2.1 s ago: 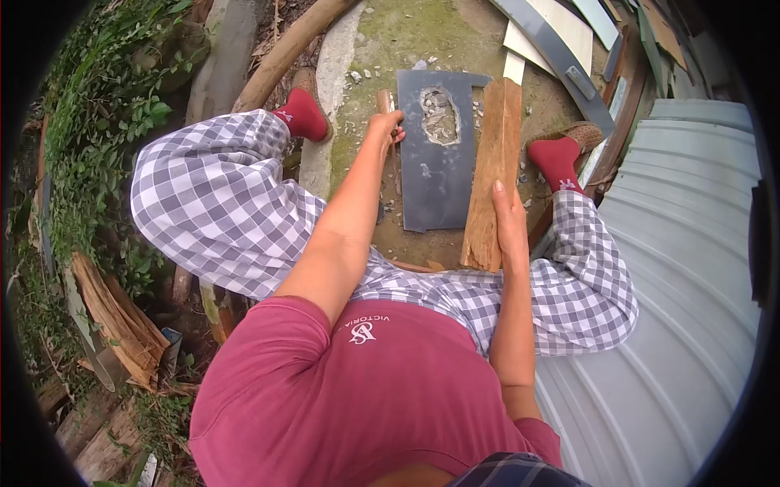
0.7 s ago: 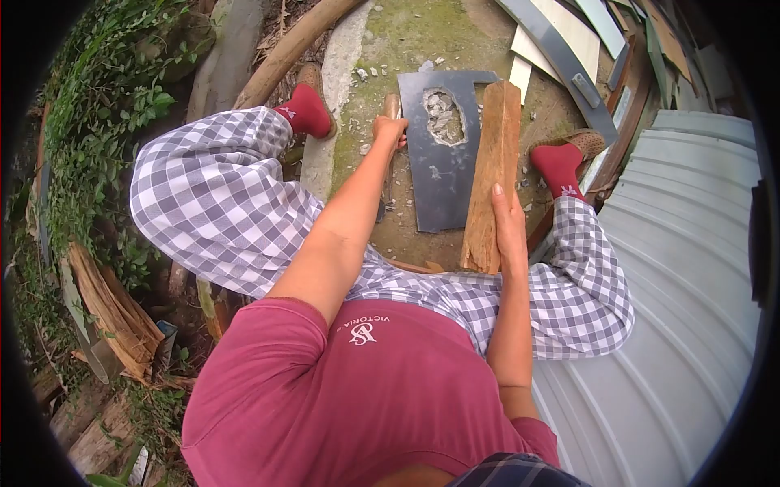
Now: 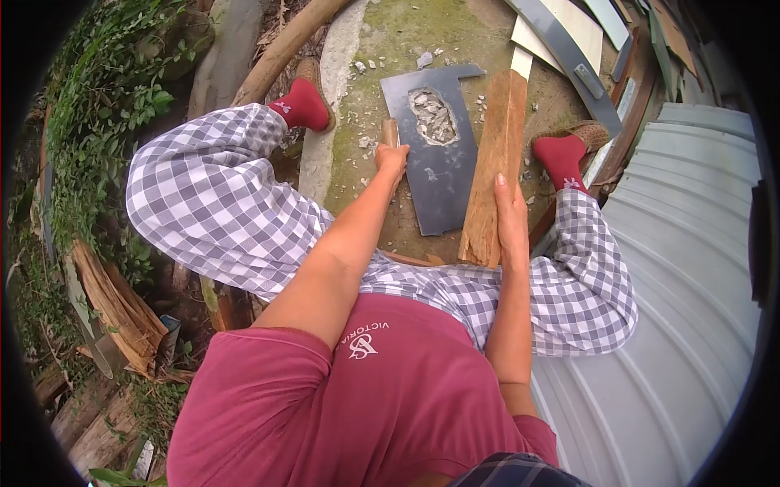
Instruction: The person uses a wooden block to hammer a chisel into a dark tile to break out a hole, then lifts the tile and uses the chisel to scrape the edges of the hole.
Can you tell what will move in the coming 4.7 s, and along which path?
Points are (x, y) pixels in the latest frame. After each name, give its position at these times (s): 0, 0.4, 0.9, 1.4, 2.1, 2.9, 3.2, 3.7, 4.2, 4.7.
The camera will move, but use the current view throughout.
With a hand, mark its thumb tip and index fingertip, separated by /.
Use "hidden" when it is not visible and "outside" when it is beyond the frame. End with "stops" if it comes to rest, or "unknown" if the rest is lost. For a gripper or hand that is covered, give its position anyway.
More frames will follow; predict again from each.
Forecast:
wooden-handled chisel: (390, 149) (396, 133) (388, 139) (402, 148) (387, 70) (369, 89) (375, 81) (367, 73) (372, 72) (393, 78)
left hand: (408, 148)/(398, 152) (411, 131)/(409, 137) (404, 133)/(400, 142) (416, 145)/(411, 151) (400, 53)/(386, 55) (378, 72)/(363, 74) (383, 66)/(355, 64) (379, 56)/(356, 58) (385, 53)/(364, 56) (413, 64)/(387, 57)
right hand: (501, 176)/(495, 172) (502, 176)/(497, 173) (502, 176)/(496, 172) (505, 176)/(496, 172) (499, 178)/(494, 173) (507, 183)/(499, 174) (514, 186)/(506, 173) (508, 176)/(500, 171) (503, 176)/(497, 172) (497, 178)/(489, 174)

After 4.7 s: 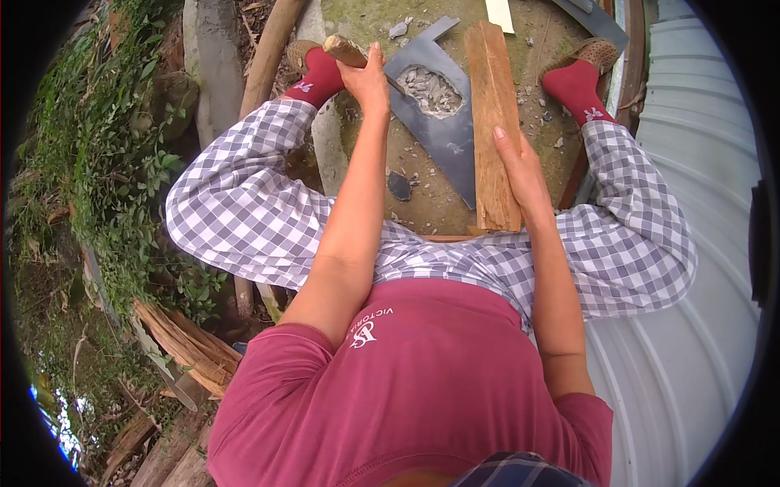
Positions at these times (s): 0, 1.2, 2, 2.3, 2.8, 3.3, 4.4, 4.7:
wooden block: (492, 124) (339, 82) (263, 40) (323, 52) (401, 62) (613, 166) (553, 146) (538, 133)
wooden-handled chisel: (364, 65) (357, 83) (371, 80) (370, 80) (366, 82) (359, 75) (361, 81) (370, 74)
left hand: (376, 44)/(350, 47) (359, 54)/(345, 62) (373, 60)/(355, 66) (373, 63)/(356, 68) (371, 65)/(355, 71) (365, 58)/(352, 62) (358, 61)/(339, 68) (374, 57)/(345, 60)
right hand: (498, 131)/(495, 129) (324, 87)/(352, 44) (198, 66)/outside (298, 72)/(315, 11) (407, 100)/(427, 53) (677, 216)/(572, 65) (574, 142)/(533, 128) (542, 141)/(523, 143)

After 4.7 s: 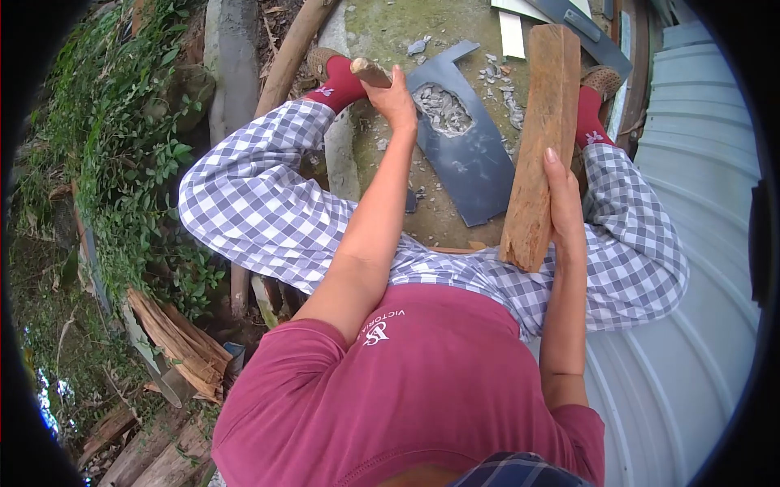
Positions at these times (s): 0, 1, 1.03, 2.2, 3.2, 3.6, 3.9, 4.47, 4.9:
wooden block: (544, 146) (487, 92) (481, 85) (405, 42) (417, 79) (507, 137) (510, 153) (515, 150) (504, 153)
wooden-handled chisel: (388, 85) (376, 78) (376, 78) (390, 83) (394, 86) (365, 84) (363, 86) (388, 80) (376, 80)
left hand: (393, 68)/(364, 69) (382, 61)/(356, 66) (382, 61)/(356, 66) (400, 65)/(381, 69) (402, 71)/(384, 73) (365, 58)/(350, 67) (350, 62)/(345, 70) (401, 66)/(392, 68) (387, 66)/(378, 67)
right hand: (548, 152)/(529, 156) (476, 93)/(489, 98) (469, 85)/(486, 89) (378, 52)/(404, 13) (405, 86)/(426, 53) (509, 143)/(512, 134) (514, 159)/(511, 154) (517, 157)/(516, 148) (507, 161)/(508, 150)

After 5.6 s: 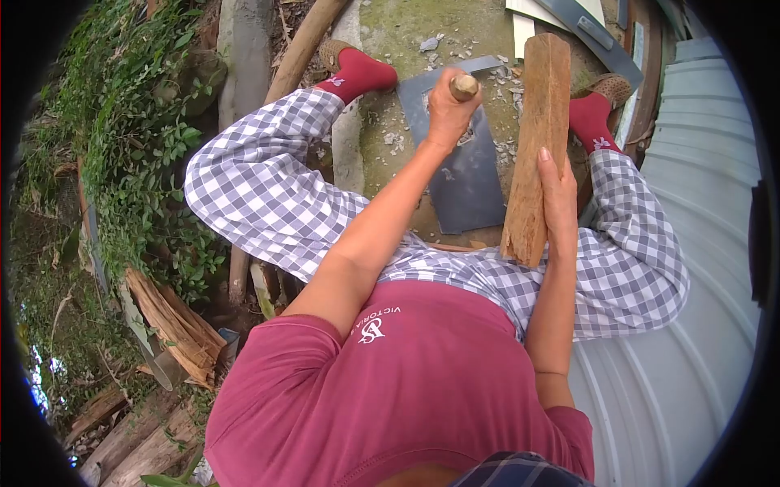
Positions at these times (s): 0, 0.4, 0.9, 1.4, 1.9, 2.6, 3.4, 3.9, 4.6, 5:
wooden block: (539, 149) (523, 149) (522, 151) (422, 23) (391, 15) (502, 52) outside (463, 21) (553, 132) (477, 40)
wooden-handled chisel: (458, 96) (392, 75) (397, 73) (400, 71) (404, 72) (398, 73) (409, 75) (392, 75) (395, 74) (412, 70)
left hand: (480, 88)/(466, 83) (409, 60)/(393, 57) (414, 58)/(400, 58) (416, 59)/(403, 57) (420, 60)/(406, 57) (416, 63)/(405, 67) (424, 68)/(409, 63) (409, 59)/(398, 60) (412, 64)/(403, 64) (431, 65)/(419, 62)
right hand: (544, 151)/(539, 146) (525, 155)/(525, 147) (523, 155)/(524, 149) (375, 8)/outside (344, 17)/outside (475, 40)/(503, 18) outside outside (552, 139)/(553, 126) outside

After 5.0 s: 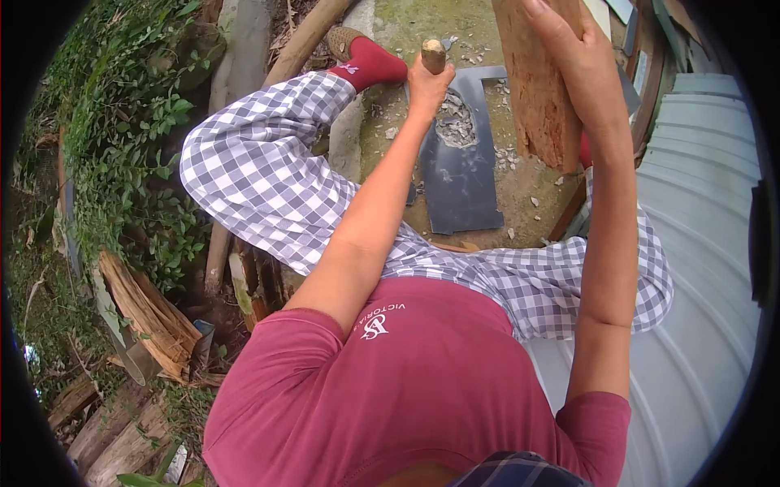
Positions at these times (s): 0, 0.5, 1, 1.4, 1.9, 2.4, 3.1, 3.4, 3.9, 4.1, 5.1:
wooden block: (536, 55) (498, 32) (493, 44) (500, 42) (553, 137) (546, 144) (522, 73) (515, 72) (501, 80) (459, 95) (474, 91)
wooden-handled chisel: (433, 67) (430, 67) (428, 66) (426, 71) (417, 68) (418, 73) (435, 79) (430, 77) (427, 76) (432, 57) (427, 79)
left hand: (453, 65)/(440, 60) (447, 66)/(436, 59) (446, 66)/(435, 59) (443, 67)/(431, 60) (437, 63)/(423, 60) (434, 64)/(422, 62) (454, 73)/(438, 65) stops
right hand: (526, 6)/(523, 1) outside (455, 30)/(479, 5) outside (555, 145)/(553, 134) (549, 149)/(545, 139) (500, 48)/(515, 32) (467, 48)/(476, 22) (472, 47)/(479, 17) (458, 112)/(462, 75) (473, 113)/(479, 76)

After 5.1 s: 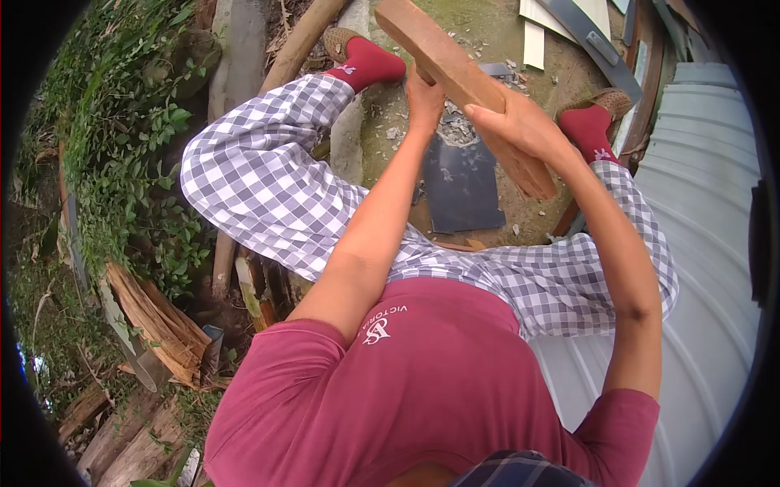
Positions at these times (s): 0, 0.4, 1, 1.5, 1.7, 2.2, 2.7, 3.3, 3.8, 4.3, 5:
wooden block: (473, 91) (533, 130) (538, 145) (536, 146) (535, 146) (533, 144) (530, 146) (527, 147) (523, 106) (476, 60) (487, 28)
wooden-handled chisel: (425, 78) (386, 80) (388, 77) (398, 81) (398, 81) (406, 78) (406, 78) (406, 79) (422, 87) (422, 94) (426, 97)
left hand: (448, 75)/(434, 66) (399, 66)/(387, 62) (392, 61)/(368, 58) (407, 67)/(387, 63) (406, 67)/(386, 63) (418, 68)/(392, 62) (420, 67)/(391, 61) (419, 67)/(390, 62) (437, 78)/(414, 73) (435, 86)/(415, 80) (438, 87)/(419, 83)
right hand: (473, 114)/(478, 74) (534, 141)/(533, 122) (542, 156)/(537, 142) (538, 156)/(535, 144) (538, 157)/(534, 146) (535, 153)/(533, 142) (532, 155)/(529, 146) (529, 157)/(529, 145) (520, 101)/(518, 72) (434, 49)/(459, 34) (427, 16)/outside

